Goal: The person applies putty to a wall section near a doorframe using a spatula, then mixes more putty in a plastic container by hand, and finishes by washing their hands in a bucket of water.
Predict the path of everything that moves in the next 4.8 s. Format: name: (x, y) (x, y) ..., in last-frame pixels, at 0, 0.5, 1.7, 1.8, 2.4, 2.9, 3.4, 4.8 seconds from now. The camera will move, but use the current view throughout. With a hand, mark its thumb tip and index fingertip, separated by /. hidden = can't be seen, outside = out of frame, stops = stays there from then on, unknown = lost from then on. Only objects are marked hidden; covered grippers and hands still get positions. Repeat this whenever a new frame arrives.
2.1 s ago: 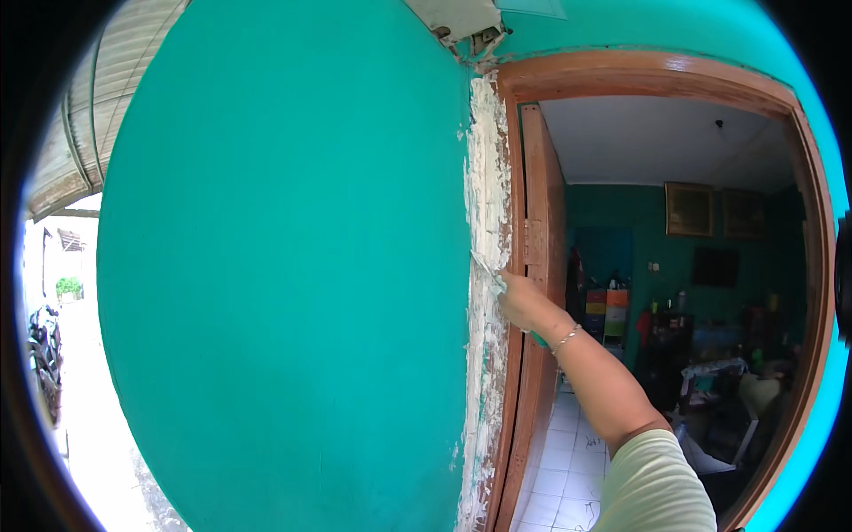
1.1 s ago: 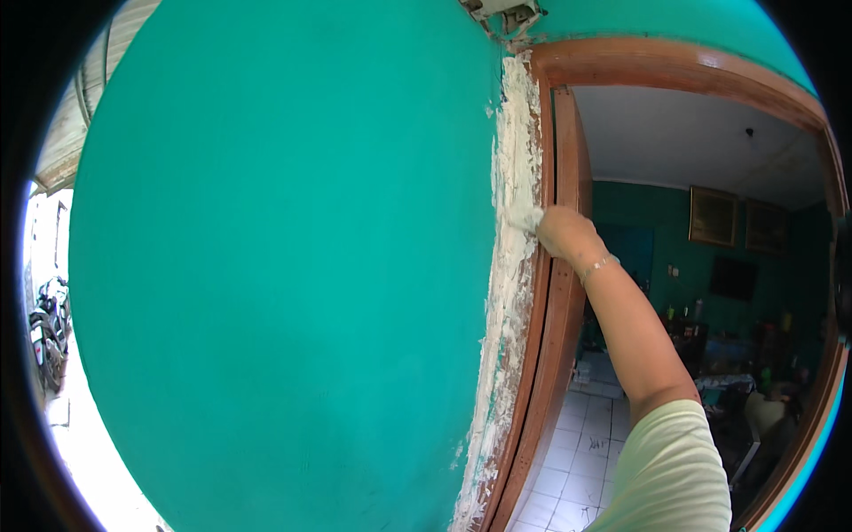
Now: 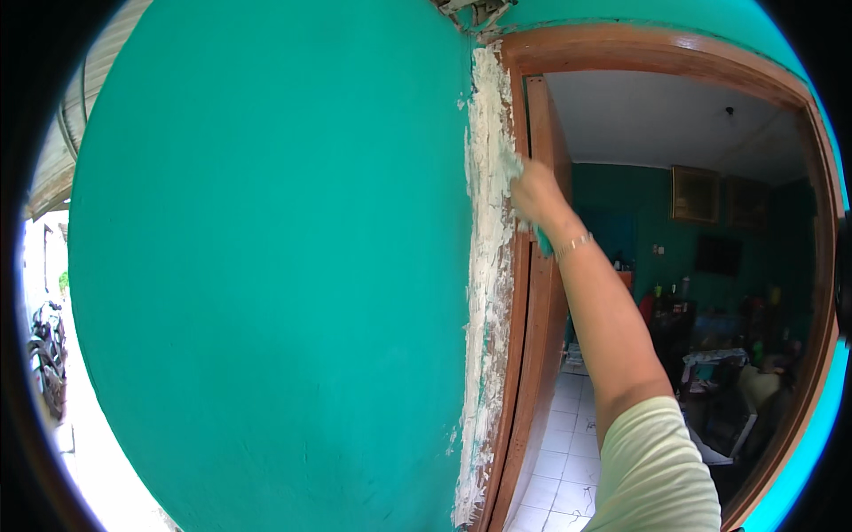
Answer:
putty knife with teal handle: (523, 194) (510, 229) (515, 293) (504, 269) (506, 293) (506, 312) (512, 423) (529, 500)
right hand: (516, 180)/(512, 177) (505, 216)/(504, 220) (510, 280)/(503, 274) (497, 258)/(495, 252) (493, 252)/(491, 249) (499, 291)/(496, 282) (507, 415)/(496, 421) (528, 510)/(508, 479)

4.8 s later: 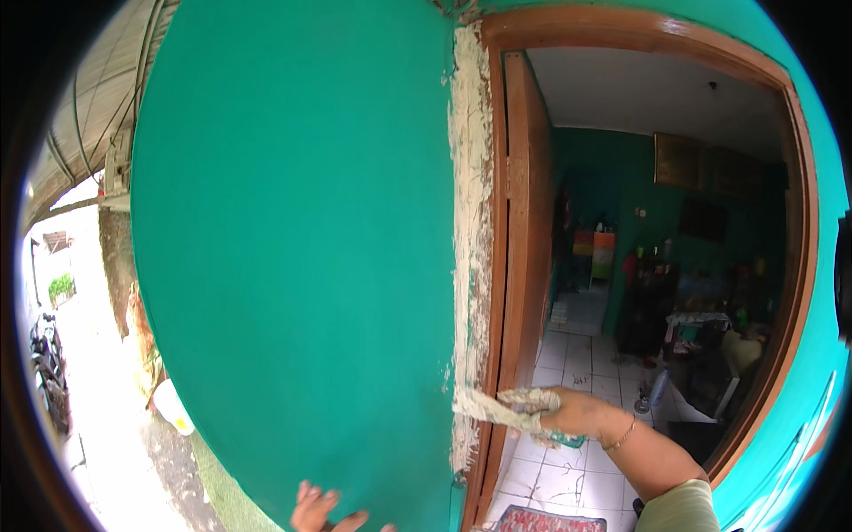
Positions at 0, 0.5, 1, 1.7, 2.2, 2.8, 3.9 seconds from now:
putty knife with teal handle: (522, 420) (548, 390) (571, 371) (590, 369) (587, 361) (594, 271) (521, 89)
left hand: (380, 531)/(357, 515) (437, 444)/(421, 413) (482, 232)/(480, 196) (475, 178)/(459, 152) (479, 150)/(471, 121) (460, 150)/(476, 96) (386, 180)/(390, 99)
right hand: (522, 428)/(503, 403) (565, 407)/(554, 393) (588, 387)/(578, 377) (598, 382)/(592, 370) (601, 376)/(593, 367) (600, 289)/(596, 276) (536, 102)/(528, 95)

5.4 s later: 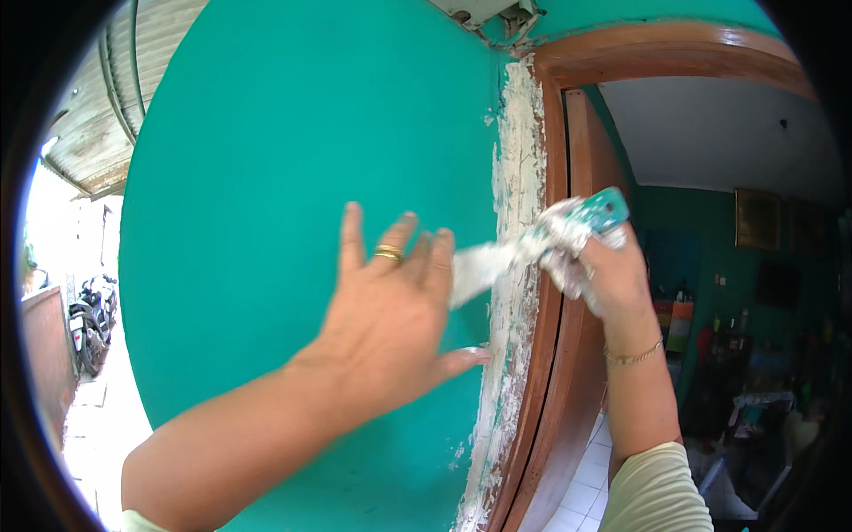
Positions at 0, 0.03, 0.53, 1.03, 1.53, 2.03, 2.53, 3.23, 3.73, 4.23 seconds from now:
putty knife with teal handle: (532, 245) (531, 227) (584, 90) (577, 86) (577, 75) (573, 63) (559, 56) (571, 80) (570, 140) (532, 115)
left hand: (459, 332)/(447, 245) (426, 335)/(418, 240) (227, 412)/(188, 316) (233, 412)/(183, 316) (232, 412)/(173, 318) unknown
right hand: (559, 221)/(549, 218) (571, 201)/(562, 199) (591, 78)/(594, 87) (581, 79)/(582, 84) (579, 66)/(581, 73) (573, 54)/(575, 61) (558, 53)/(561, 55) (581, 77)/(575, 78) (591, 138)/(584, 139) (547, 136)/(536, 113)

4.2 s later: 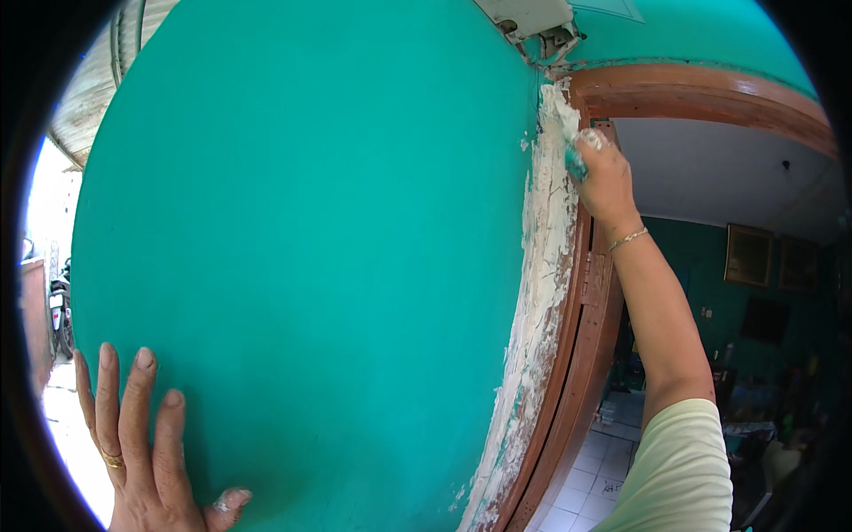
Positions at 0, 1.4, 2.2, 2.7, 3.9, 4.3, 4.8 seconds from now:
putty knife with teal handle: (571, 146) (558, 326) (563, 243) (526, 333) (544, 268) (554, 430) (604, 476)
right hand: (583, 171)/(576, 144) (552, 352)/(571, 318) (561, 260)/(572, 232) (536, 349)/(538, 327) (557, 284)/(552, 263) (565, 469)/(566, 439) (610, 507)/(608, 481)

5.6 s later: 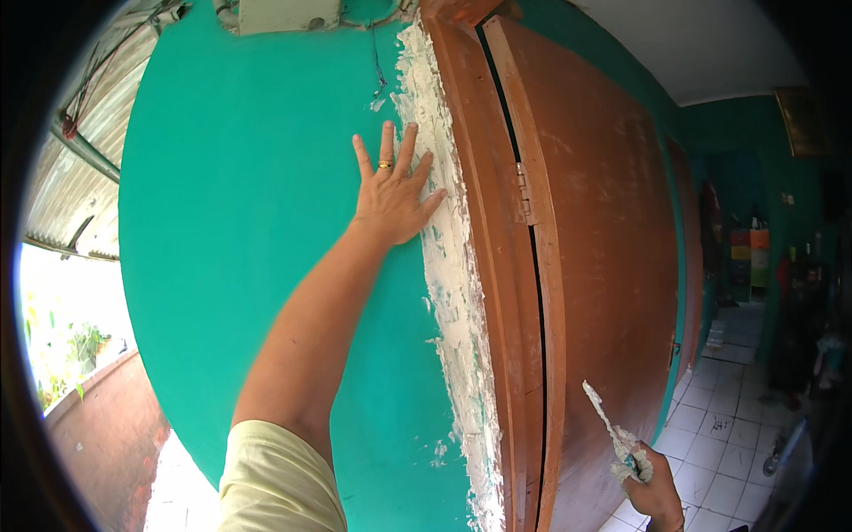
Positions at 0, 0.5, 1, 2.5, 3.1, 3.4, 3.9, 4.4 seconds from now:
putty knife with teal handle: (615, 434) (487, 380) (240, 450) hidden outside outside outside outside
left hand: (440, 190)/(429, 155) (452, 412)/(450, 379) (222, 451)/(254, 444) (149, 519)/(161, 517) outside outside outside unknown
right hand: (619, 475)/(620, 443) (516, 429)/(518, 372) (396, 325)/(389, 289) (432, 191)/(450, 186) outside outside outside outside

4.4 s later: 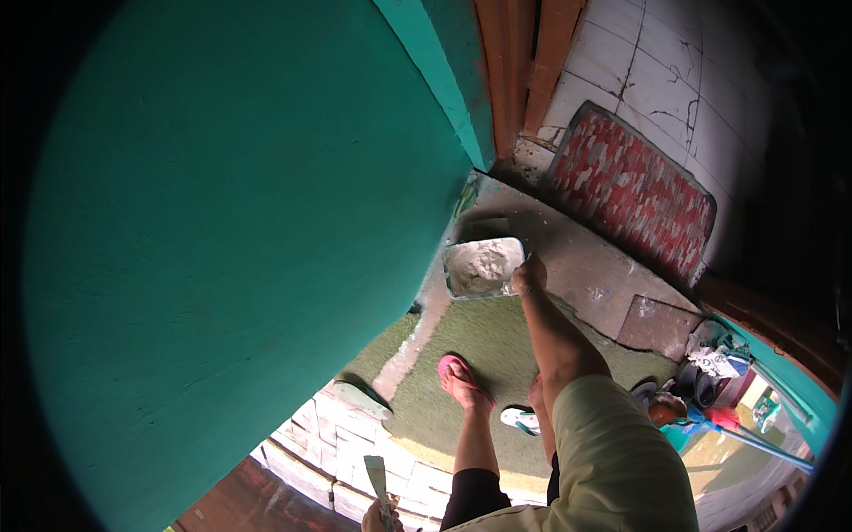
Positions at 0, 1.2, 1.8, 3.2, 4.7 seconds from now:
putty knife with teal handle: (381, 495) outside outside outside (116, 396)
square teal plastic putty container: (485, 267) outside outside outside (106, 377)
left hand: (372, 500)/(389, 510) outside outside outside (113, 392)/(115, 383)
right hand: (518, 264)/(524, 256) outside outside outside (98, 381)/(95, 371)

